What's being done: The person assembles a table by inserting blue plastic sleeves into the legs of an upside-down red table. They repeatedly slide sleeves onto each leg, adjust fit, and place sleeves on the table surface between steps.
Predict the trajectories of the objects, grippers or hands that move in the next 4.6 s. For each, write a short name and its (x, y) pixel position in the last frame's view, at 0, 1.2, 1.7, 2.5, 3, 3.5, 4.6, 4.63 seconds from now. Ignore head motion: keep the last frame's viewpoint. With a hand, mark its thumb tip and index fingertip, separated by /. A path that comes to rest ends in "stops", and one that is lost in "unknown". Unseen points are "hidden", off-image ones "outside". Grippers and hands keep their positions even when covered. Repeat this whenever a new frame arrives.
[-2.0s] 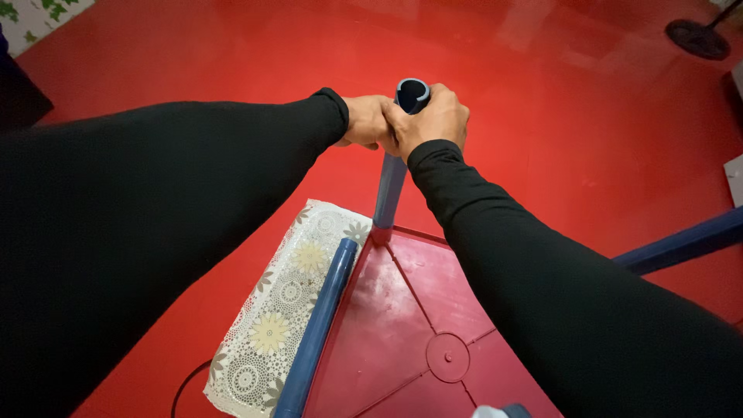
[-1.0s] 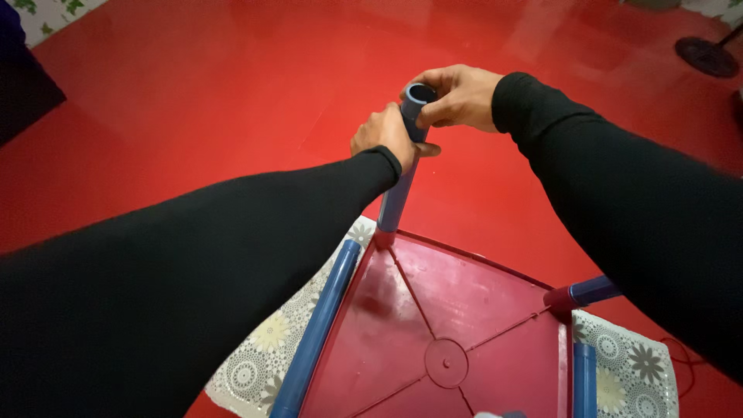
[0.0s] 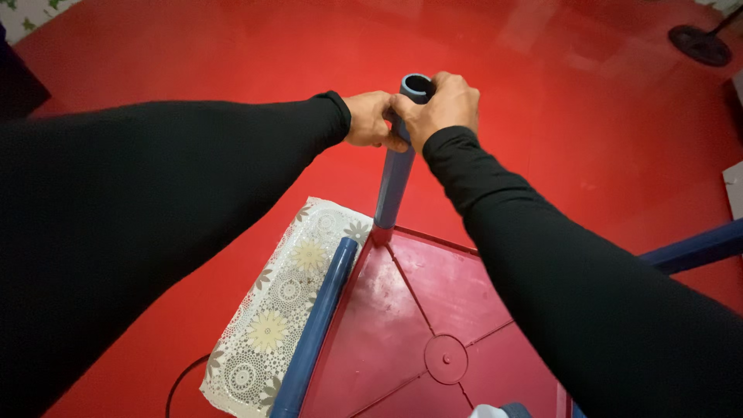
left hand: (402, 151)/(408, 131) (397, 165)/(406, 155) (407, 163)/(409, 143) (419, 175)/(412, 123) (401, 164)/(411, 150) (430, 162)/(399, 137) (400, 160)/(405, 154) (400, 160)/(404, 154)
right hand: (397, 97)/(423, 97) (385, 118)/(429, 109) (398, 121)/(416, 114) (421, 125)/(440, 82) (402, 112)/(436, 104) (425, 120)/(411, 100) (393, 108)/(426, 104) (394, 108)/(425, 105)

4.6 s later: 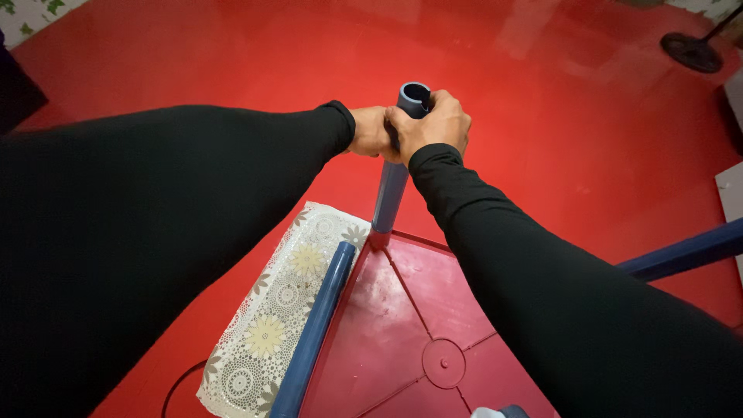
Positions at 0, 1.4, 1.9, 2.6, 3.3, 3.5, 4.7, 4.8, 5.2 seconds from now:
left hand: (397, 161)/(400, 155) (395, 166)/(403, 135) (395, 162)/(405, 153) (425, 166)/(388, 133) (392, 170)/(392, 157) (397, 167)/(406, 158) (391, 171)/(398, 147) (388, 169)/(390, 157) (395, 165)/(403, 150)
right hand: (391, 110)/(422, 106) (381, 127)/(424, 101) (388, 114)/(419, 111) (414, 132)/(408, 111) (383, 116)/(426, 99) (390, 111)/(423, 99) (379, 113)/(438, 87) (379, 110)/(423, 96) (393, 114)/(420, 108)

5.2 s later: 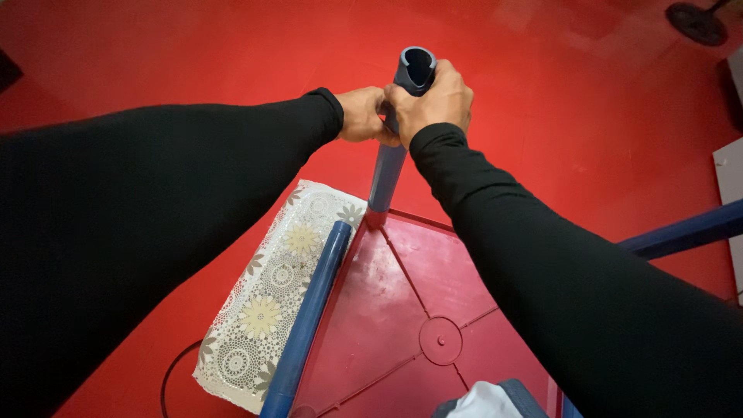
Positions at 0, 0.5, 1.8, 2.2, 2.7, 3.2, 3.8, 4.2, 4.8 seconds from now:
left hand: (394, 144)/(402, 129) (417, 138)/(378, 111) (396, 139)/(398, 118) (415, 139)/(375, 111) (409, 151)/(407, 119) (394, 126)/(395, 122) (420, 136)/(386, 103) (421, 139)/(389, 104) (405, 239)/(373, 164)
right hand: (393, 89)/(422, 83) (412, 100)/(394, 73) (390, 90)/(412, 77) (407, 98)/(392, 68) (387, 88)/(452, 33) (388, 72)/(427, 65) (406, 92)/(398, 60) (405, 97)/(412, 42) (396, 220)/(444, 153)

